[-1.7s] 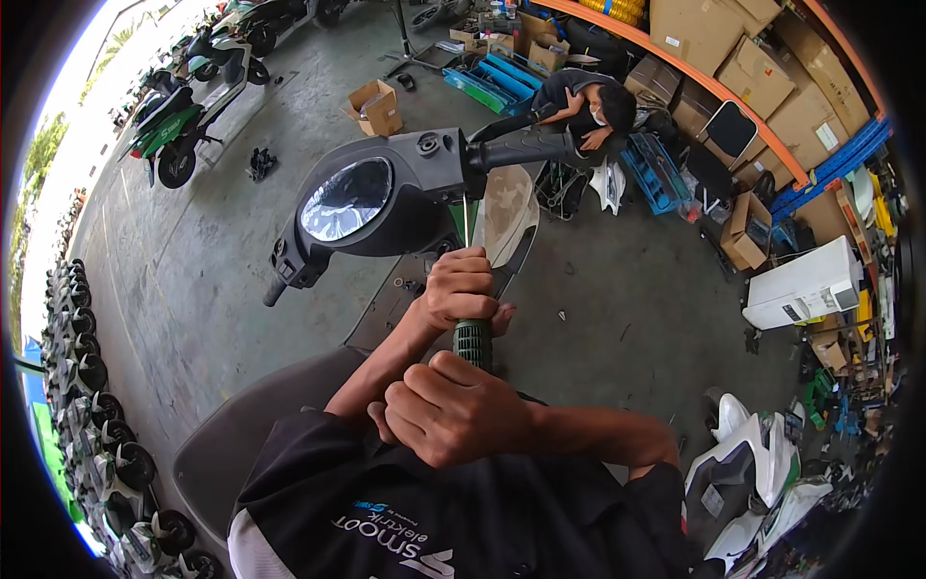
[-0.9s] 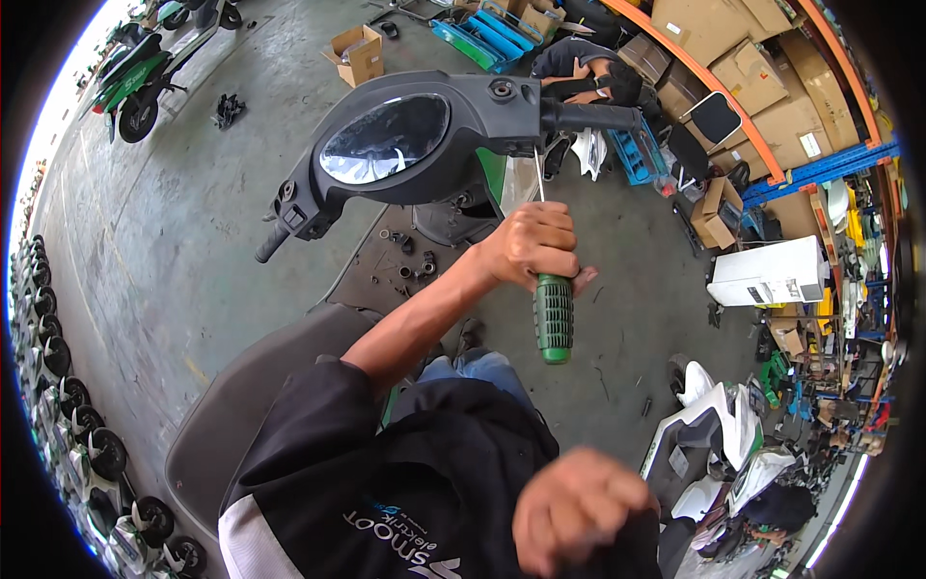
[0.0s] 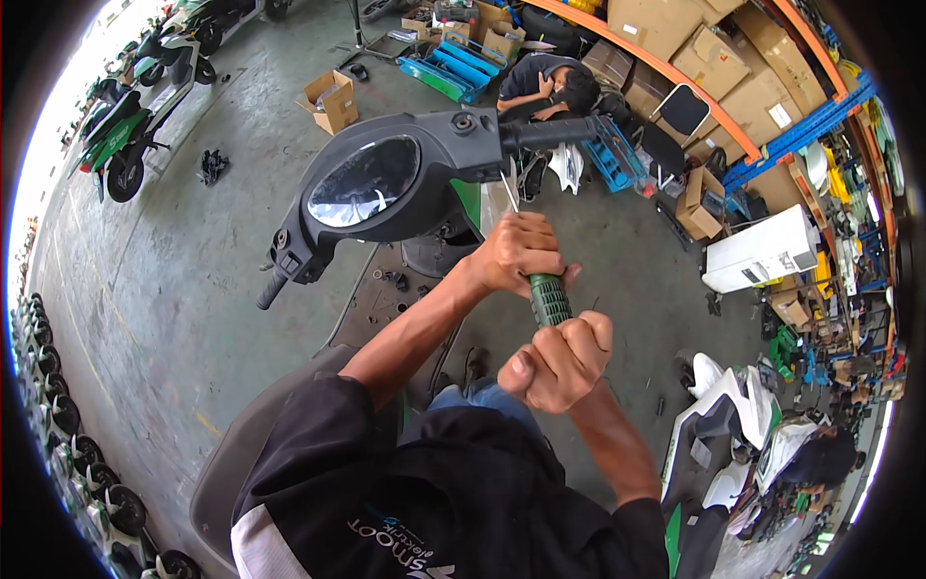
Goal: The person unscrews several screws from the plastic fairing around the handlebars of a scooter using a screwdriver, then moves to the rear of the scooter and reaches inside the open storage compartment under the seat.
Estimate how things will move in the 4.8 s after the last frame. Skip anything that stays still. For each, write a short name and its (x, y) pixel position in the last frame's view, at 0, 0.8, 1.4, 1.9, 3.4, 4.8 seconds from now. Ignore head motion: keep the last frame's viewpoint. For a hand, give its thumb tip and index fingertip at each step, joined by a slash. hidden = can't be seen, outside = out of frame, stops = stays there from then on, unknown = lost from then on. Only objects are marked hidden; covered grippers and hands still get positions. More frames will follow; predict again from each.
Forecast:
green-handled screwdriver: (535, 263) (571, 259) (578, 172) (581, 219) (583, 161) (544, 154)
left hand: (570, 279)/(537, 280) (587, 284)/(586, 272) (457, 191)/(473, 209) (464, 187)/(476, 210) (475, 190)/(490, 219) (482, 186)/(504, 210)
right hand: (510, 376)/(533, 367) (618, 291)/(614, 284) (633, 134)/(623, 142) (599, 249)/(612, 218) (633, 174)/(620, 146) (571, 138)/(569, 128)

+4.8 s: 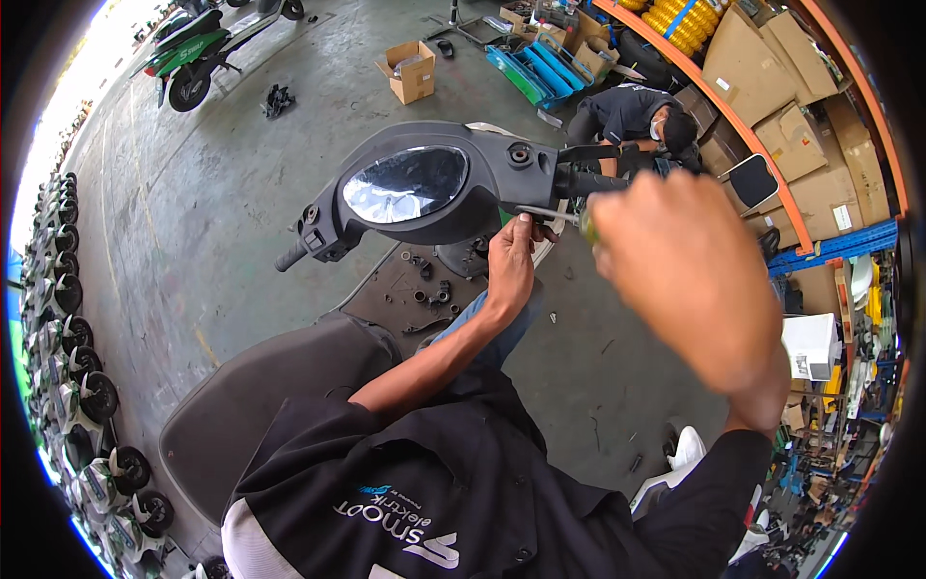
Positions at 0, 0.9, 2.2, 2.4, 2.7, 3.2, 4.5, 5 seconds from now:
green-handled screwdriver: (582, 220) (446, 119) (386, 78) (384, 132) (383, 201) (404, 169) (341, 82) (495, 52)
left hand: (523, 212)/(539, 241) (526, 212)/(547, 229) (520, 243)/(538, 255) (504, 248)/(513, 263) (504, 242)/(502, 226) (498, 236)/(509, 216) (497, 201)/(504, 208) (490, 205)/(505, 206)
right hand: (616, 212)/(618, 198) (393, 115)/(393, 92) (381, 92)/(380, 86) (365, 126)/(360, 116) (311, 219)/(310, 205) (329, 165)/(328, 156) (327, 110)/(320, 85) (453, 83)/(450, 48)

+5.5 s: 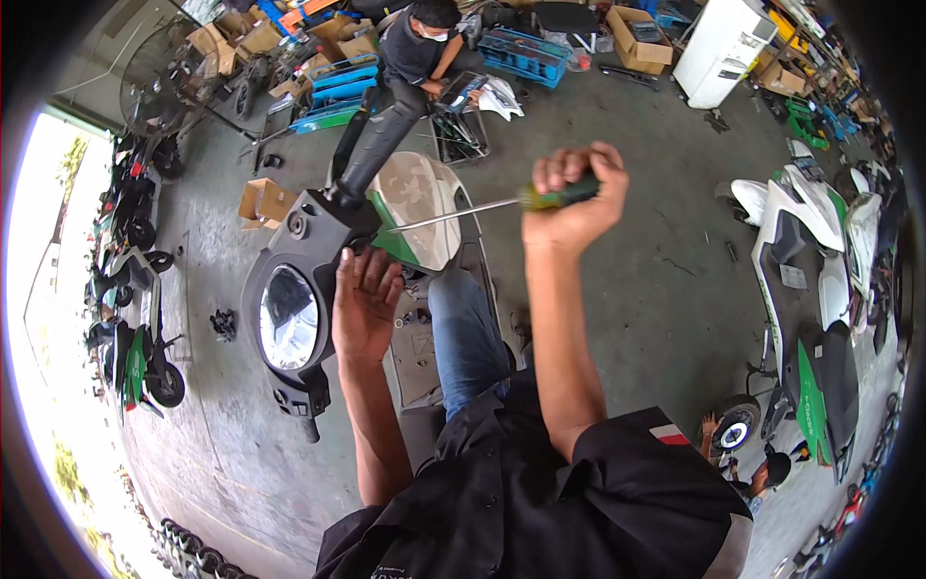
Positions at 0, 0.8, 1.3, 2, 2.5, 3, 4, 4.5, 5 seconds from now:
green-handled screwdriver: (506, 203) (390, 203) (369, 190) (257, 383) (367, 329) (262, 341) (342, 203) (247, 239) (215, 308)
left hand: (343, 258)/(367, 250) (360, 270)/(375, 253) (371, 244)/(402, 230) (382, 233)/(401, 232) (380, 237)/(408, 227) (384, 233)/(407, 227) (378, 233)/(409, 218) (376, 236)/(405, 219) (373, 240)/(408, 220)
right hand: (598, 163)/(592, 151) (485, 137)/(460, 114) (429, 112)/(400, 105) (257, 390)/(258, 370) (350, 393)/(350, 385) (275, 345)/(271, 334) (365, 113)/(325, 110) (181, 214)/(198, 217) (162, 304)/(166, 300)

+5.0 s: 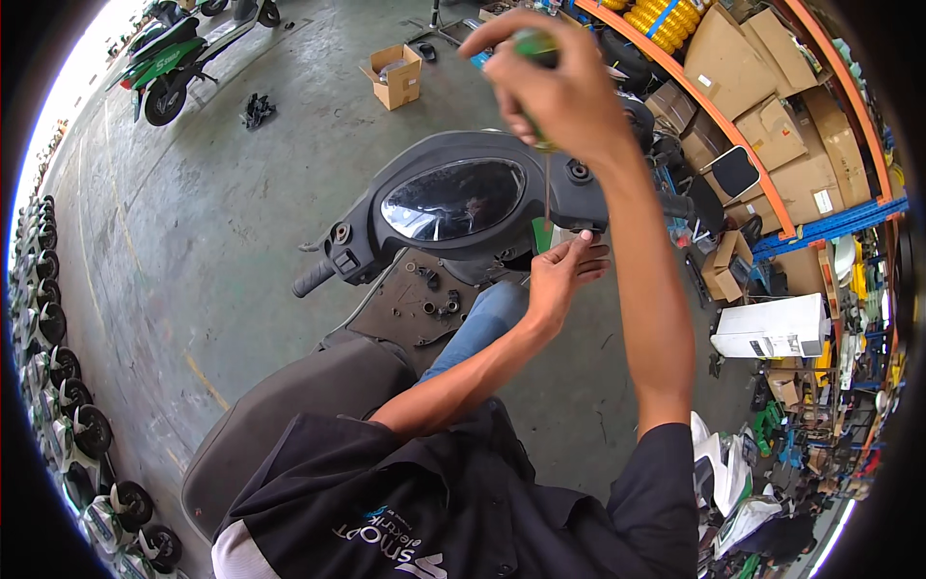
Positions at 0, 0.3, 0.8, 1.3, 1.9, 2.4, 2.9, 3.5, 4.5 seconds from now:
green-handled screwdriver: (546, 142) (667, 299) (585, 302) (561, 289) (568, 306) (559, 312) (557, 343) (629, 392) (620, 471)
small black and grey handlebar switch: (587, 235) (583, 235) (577, 236) (578, 237) (581, 242) (573, 244) (554, 236) (517, 216) hidden
left hand: (586, 233)/(600, 244) (583, 221)/(588, 241) (573, 229)/(576, 249) (563, 236)/(556, 239) (560, 224)/(583, 243) (559, 222)/(584, 241) (545, 218)/(578, 235) (557, 310)/(564, 323) (631, 468)/(632, 464)
right hand: (510, 60)/(493, 57) (654, 207)/(645, 239) (588, 227)/(580, 251) (596, 239)/(583, 249) (596, 254)/(580, 258) (590, 243)/(564, 253) (589, 292)/(563, 298) (685, 368)/(660, 362) (643, 477)/(627, 474)

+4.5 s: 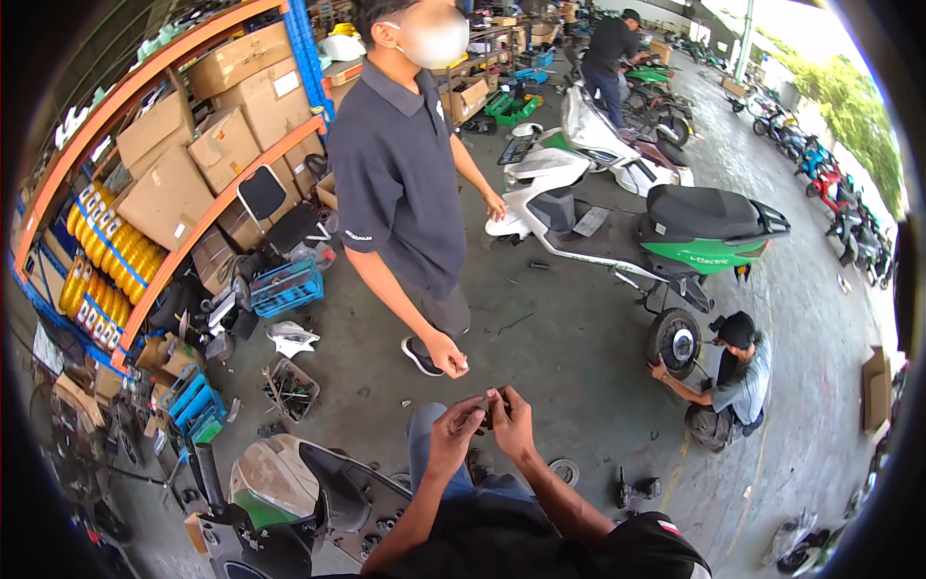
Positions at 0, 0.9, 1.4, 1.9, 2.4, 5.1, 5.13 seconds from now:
green-handled screwdriver: (488, 421) (702, 451) (738, 545) outside outside (714, 551) (714, 552)
small metal screw: (492, 394) (676, 518) (739, 550) outside outside hidden hidden
left hand: (481, 413)/(482, 402) (700, 451)/(698, 451) (739, 542)/(737, 540) outside outside (719, 561)/(712, 564) (719, 561)/(712, 564)
right hand: (495, 390)/(495, 405) (728, 451)/(721, 447) (735, 554)/(735, 552) outside outside outside outside

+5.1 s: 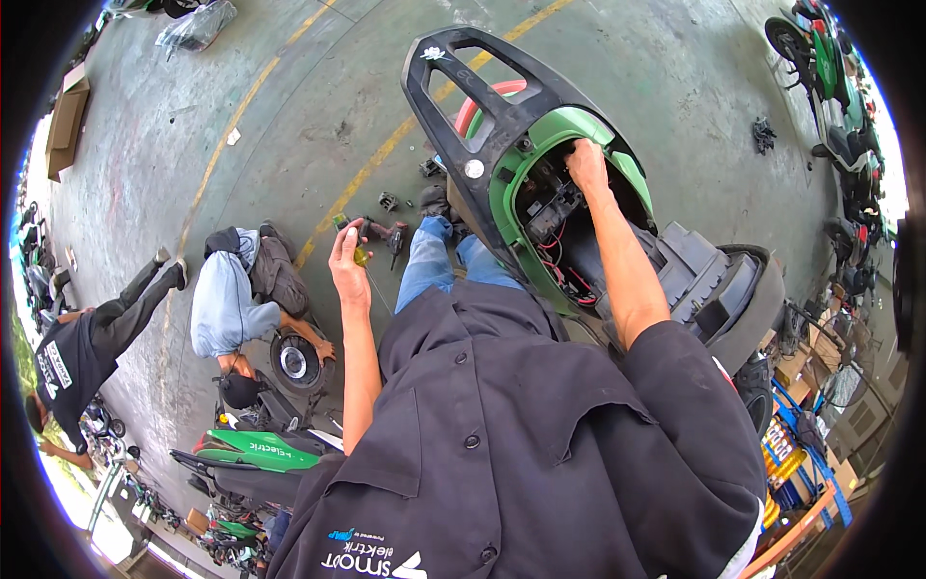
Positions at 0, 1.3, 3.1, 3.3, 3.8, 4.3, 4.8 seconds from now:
green-handled screwdriver: (362, 262) (357, 255) (574, 422) (564, 427) (576, 448) (656, 475) (674, 472)
left hand: (351, 231)/(359, 220) (349, 223)/(357, 213) (569, 432)/(568, 417) (563, 434)/(566, 419) (602, 444)/(600, 439) (698, 462)/(696, 451) (701, 465)/(705, 456)
right hand: (568, 154)/(574, 151) (569, 156)/(575, 149) (583, 412)/(572, 405) (573, 435)/(565, 426) (574, 458)/(565, 452) (644, 479)/(641, 473) (664, 480)/(664, 471)

